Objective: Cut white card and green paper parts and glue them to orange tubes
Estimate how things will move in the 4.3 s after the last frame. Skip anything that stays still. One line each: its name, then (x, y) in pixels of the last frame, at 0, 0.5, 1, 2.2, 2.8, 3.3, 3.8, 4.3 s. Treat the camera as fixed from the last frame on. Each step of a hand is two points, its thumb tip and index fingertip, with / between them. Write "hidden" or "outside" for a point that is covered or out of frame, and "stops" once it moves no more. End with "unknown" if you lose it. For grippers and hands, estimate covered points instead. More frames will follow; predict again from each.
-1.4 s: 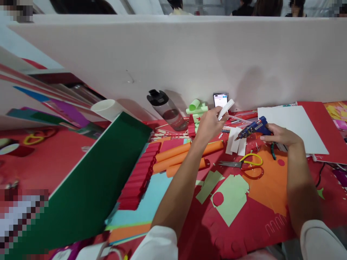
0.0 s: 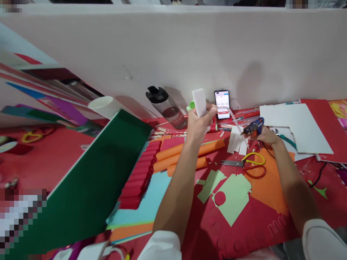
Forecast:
white foam card strip piece: (200, 103) (195, 102) (214, 104) (231, 112) (218, 122) (217, 132) (218, 137) (222, 140)
blue hot glue gun: (255, 127) (255, 128) (281, 111) (269, 108) (281, 100) (268, 111) (257, 119) (256, 120)
long clear glue stick: (232, 115) (230, 112) (242, 114) stops
left hand: (218, 107)/(213, 110) (215, 104)/(210, 109) (224, 112)/(222, 113) (230, 119)/(230, 119) (221, 124)/(220, 132) (222, 122)/(217, 130) (221, 130)/(215, 132) (224, 132)/(218, 130)
right hand: (248, 140)/(247, 135) (250, 139)/(250, 134) (273, 119)/(272, 116) (269, 115)/(269, 111) (274, 108)/(273, 106) (266, 119)/(265, 125) (252, 121)/(253, 130) (249, 122)/(253, 131)

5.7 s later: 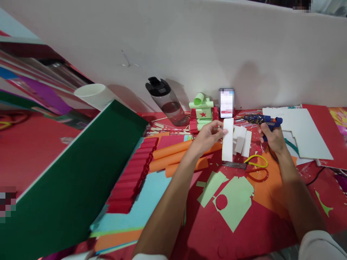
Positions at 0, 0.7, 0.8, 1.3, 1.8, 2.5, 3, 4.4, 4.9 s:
white foam card strip piece: (228, 140) (229, 140) (229, 139) (230, 139) (228, 137) (230, 139) (228, 137) (220, 138) (226, 140)
blue hot glue gun: (265, 121) (262, 122) (261, 122) (261, 123) (260, 126) (260, 123) (259, 128) (261, 135) (249, 141)
left hand: (231, 132)/(224, 131) (232, 131)/(225, 129) (232, 130)/(225, 129) (232, 131)/(225, 129) (231, 130)/(224, 127) (232, 130)/(226, 129) (231, 129)/(225, 127) (222, 126)/(226, 129) (228, 135)/(234, 138)
right hand: (259, 123)/(260, 132) (258, 124)/(259, 134) (257, 125)/(259, 135) (256, 127)/(262, 137) (255, 130)/(262, 139) (255, 127)/(263, 138) (255, 132)/(258, 136) (260, 146)/(260, 138) (254, 150)/(253, 147)

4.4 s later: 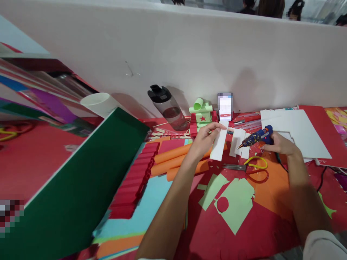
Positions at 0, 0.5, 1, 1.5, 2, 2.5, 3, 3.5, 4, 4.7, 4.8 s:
white foam card strip piece: (220, 141) (226, 142) (234, 135) (229, 134) (223, 133) (223, 133) (225, 133) (227, 134) stops
blue hot glue gun: (259, 136) (247, 142) (241, 142) (238, 143) (233, 141) (233, 141) (234, 142) (236, 143) stops
long clear glue stick: (246, 115) (246, 115) (246, 115) (246, 115) (246, 115) (268, 113) (307, 91) (290, 104) (292, 104) (279, 107) (272, 110)
left hand: (221, 129)/(225, 131) (228, 137)/(233, 140) (245, 147)/(237, 148) (237, 147)/(230, 148) (231, 145)/(224, 145) (230, 144)/(224, 145) (233, 144)/(224, 145) (236, 146)/(227, 146) stops
right hand: (259, 147)/(258, 139) (253, 151)/(252, 148) (246, 154)/(247, 153) (250, 148)/(248, 144) (256, 122)/(253, 123) (266, 114)/(263, 114) (285, 103)/(278, 96) (286, 107)/(280, 96) (289, 104)/(282, 98) (267, 109)/(268, 110) (256, 116)/(259, 115)

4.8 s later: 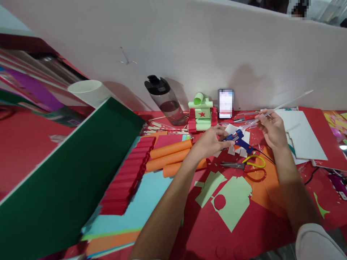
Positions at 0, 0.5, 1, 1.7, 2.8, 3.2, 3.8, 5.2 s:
white foam card strip piece: (229, 131) (229, 131) (231, 131) (230, 128) (221, 133) (221, 133) (221, 134) (222, 131)
blue hot glue gun: (238, 140) (238, 140) (240, 141) (239, 137) (254, 121) (253, 121) (252, 124) (252, 125)
long clear glue stick: (277, 110) (282, 108) (278, 108) (271, 108) (307, 119) (304, 121) (302, 123) (301, 118)
left hand: (235, 143)/(228, 144) (237, 143)/(228, 144) (239, 144)/(229, 146) (238, 140)/(233, 139) (226, 126)/(221, 123) (225, 125)/(224, 126) (221, 129)/(220, 128) (224, 126)/(219, 129)
right hand: (259, 115)/(261, 114) (250, 123)/(252, 123) (248, 124)/(249, 125) (238, 154)/(239, 147) (252, 122)/(250, 132) (250, 123)/(251, 132) (247, 126)/(250, 133) (247, 128)/(249, 132)

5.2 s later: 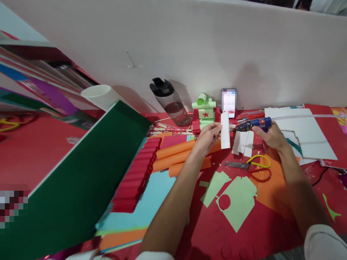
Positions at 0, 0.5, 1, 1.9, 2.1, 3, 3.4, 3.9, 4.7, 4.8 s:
blue hot glue gun: (256, 124) (258, 122) (256, 127) (257, 125) (256, 129) (257, 134) (257, 132) stops
right hand: (250, 127)/(253, 131) (252, 124)/(257, 132) (250, 131)/(255, 137) (251, 128)/(251, 128) (250, 134)/(253, 135) (251, 139)/(256, 140) (251, 136)/(255, 136) (252, 136)/(257, 135) (252, 136)/(254, 134) (252, 135)/(255, 134)

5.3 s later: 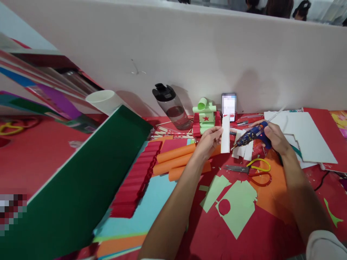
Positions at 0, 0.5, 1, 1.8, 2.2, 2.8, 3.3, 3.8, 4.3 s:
blue hot glue gun: (255, 134) (256, 130) (260, 132) (258, 135) (260, 132) (262, 130) (262, 132) (265, 126) (265, 129)
long clear glue stick: (278, 113) (300, 113) (307, 125) (303, 121) (307, 123) (312, 128) (312, 125) stops
left hand: (227, 129)/(223, 131) (227, 129)/(223, 132) (228, 129)/(223, 131) (228, 129)/(225, 132) (230, 131)/(226, 132) (231, 131)/(227, 132) (231, 131)/(228, 133) (233, 133)/(229, 134) (233, 133)/(230, 135)
right hand: (263, 126)/(252, 128) (273, 117)/(255, 116) (253, 137)/(254, 141) (252, 138)/(257, 140) (254, 134)/(257, 138) (257, 132)/(256, 134) (255, 133)/(263, 137) (259, 127)/(265, 135) (258, 130)/(265, 135)

